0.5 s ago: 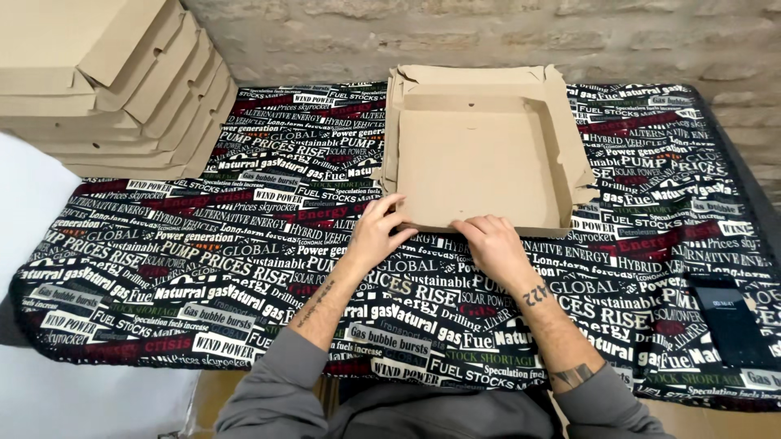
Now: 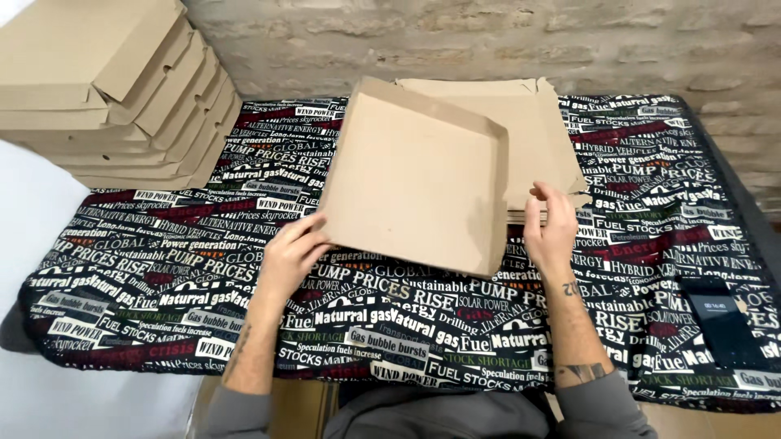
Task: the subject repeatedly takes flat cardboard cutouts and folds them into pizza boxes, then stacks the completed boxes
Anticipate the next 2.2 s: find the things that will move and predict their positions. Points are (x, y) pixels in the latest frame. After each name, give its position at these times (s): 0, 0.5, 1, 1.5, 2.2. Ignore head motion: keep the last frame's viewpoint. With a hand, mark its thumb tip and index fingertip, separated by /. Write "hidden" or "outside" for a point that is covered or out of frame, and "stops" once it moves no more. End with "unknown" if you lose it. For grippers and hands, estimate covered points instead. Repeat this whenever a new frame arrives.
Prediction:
folded cardboard pizza box tray: (415, 177) (257, 246) (228, 248) stops
flat cardboard cutout: (510, 140) (484, 144) (484, 143) (451, 195) (487, 175)
left hand: (329, 242)/(328, 240) (178, 334)/(175, 329) (134, 322)/(124, 295) (345, 252)/(350, 223) (421, 257)/(416, 226)
right hand: (533, 198)/(535, 184) (479, 216)/(478, 201) (489, 205)/(473, 187) (524, 210)/(525, 223) (465, 237)/(454, 230)

